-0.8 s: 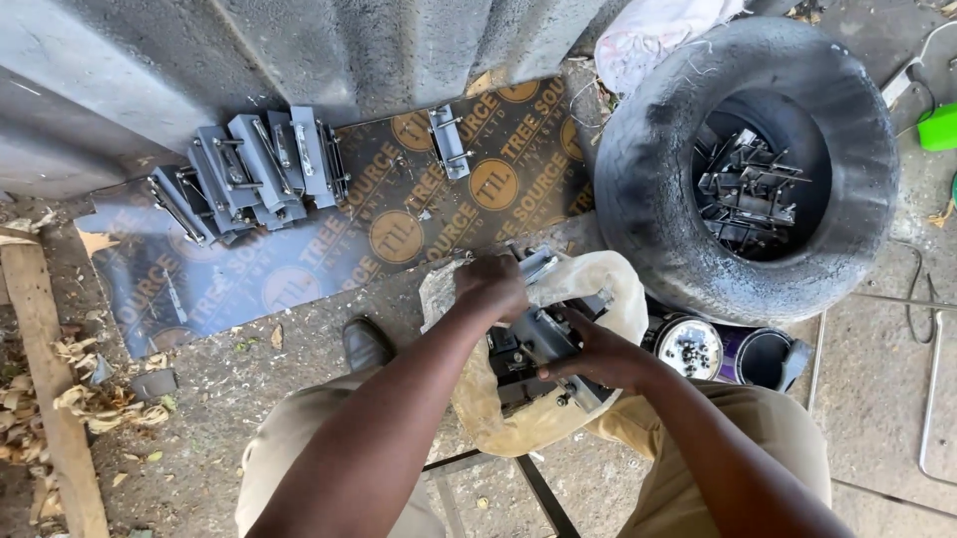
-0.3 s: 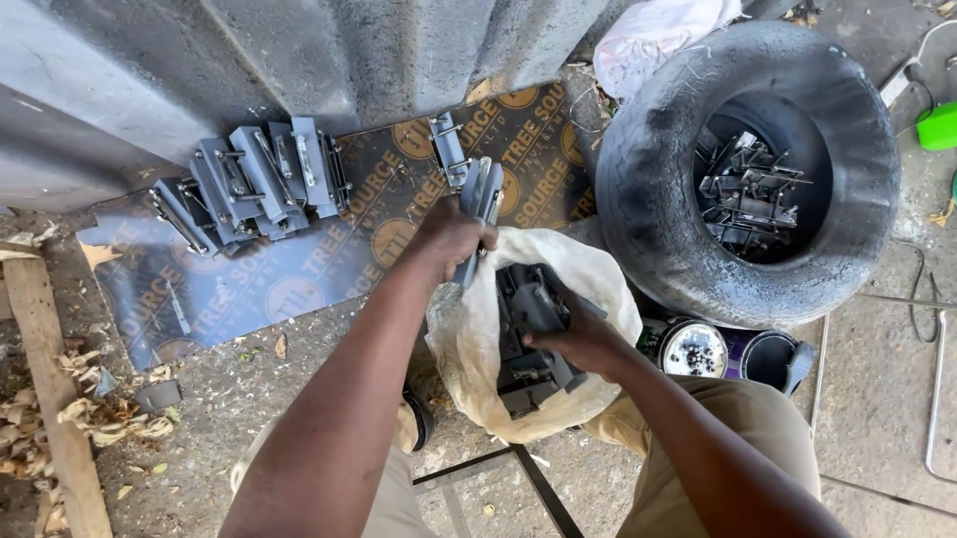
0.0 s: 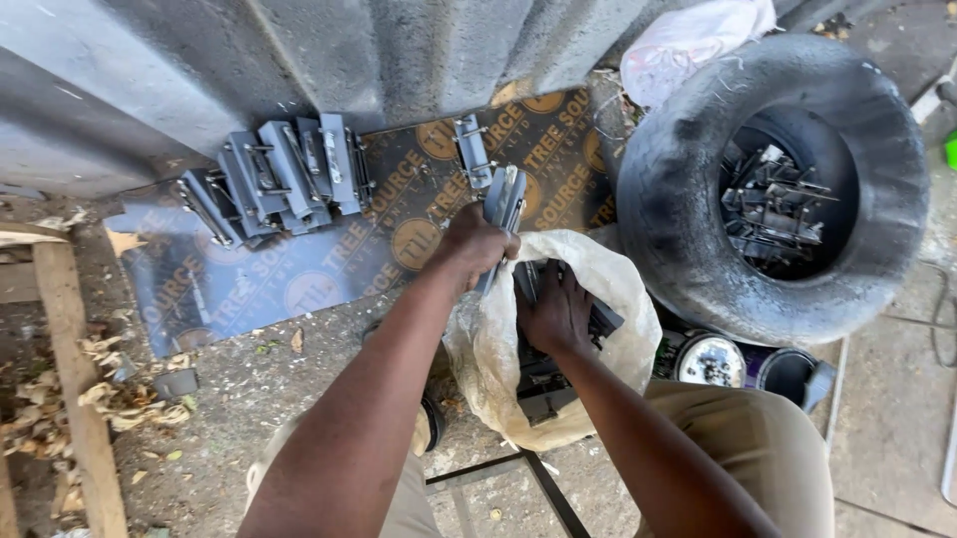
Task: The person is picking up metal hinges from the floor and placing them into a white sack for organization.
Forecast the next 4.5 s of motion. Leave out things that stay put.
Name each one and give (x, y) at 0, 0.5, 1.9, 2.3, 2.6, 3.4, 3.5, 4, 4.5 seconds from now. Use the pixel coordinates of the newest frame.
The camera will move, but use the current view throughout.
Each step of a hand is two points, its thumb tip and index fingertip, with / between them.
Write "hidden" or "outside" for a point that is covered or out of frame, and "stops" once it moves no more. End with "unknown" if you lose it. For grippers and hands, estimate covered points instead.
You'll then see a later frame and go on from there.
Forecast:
grey metal hinge with bolts: (499, 221) (487, 196) (483, 201) (474, 167) (433, 172) (426, 173) (420, 168) (479, 178) (574, 236)
grey metal hinge with bolts: (473, 152) (473, 152) (473, 152) (473, 152) (473, 152) (517, 122) (561, 143) (638, 222) (666, 249)
dark grey metal hinge: (538, 299) (542, 302) (540, 311) (544, 318) stops
left hand: (514, 255)/(507, 224) (498, 248)/(483, 218) (490, 248)/(475, 218) (499, 199)/(479, 181) (453, 166)/(418, 174) (444, 161)/(429, 182) (437, 140)/(413, 169) (501, 160)/(486, 164) (585, 224)/(582, 215)
right hand: (515, 285)/(551, 262) (540, 289)/(552, 290) (551, 282)/(552, 259) (540, 229)/(533, 221) (484, 163)/(491, 162) (500, 158)/(498, 140) (543, 195)/(538, 172) (582, 263)/(605, 228) (672, 261)/(683, 231)

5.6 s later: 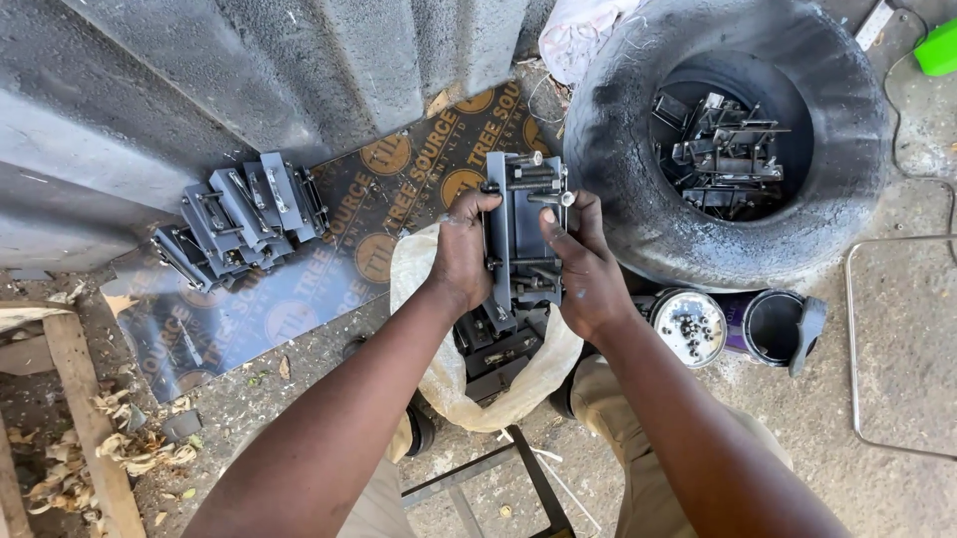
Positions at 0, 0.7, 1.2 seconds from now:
grey metal hinge with bolts: (504, 239) (493, 245) (478, 317)
grey metal hinge with bolts: (544, 232) (520, 241) (494, 313)
left hand: (497, 197)/(509, 196) (459, 177)/(441, 151) (405, 276)/(399, 274)
right hand: (549, 204)/(563, 194) (520, 236)/(524, 170) (472, 335)/(470, 268)

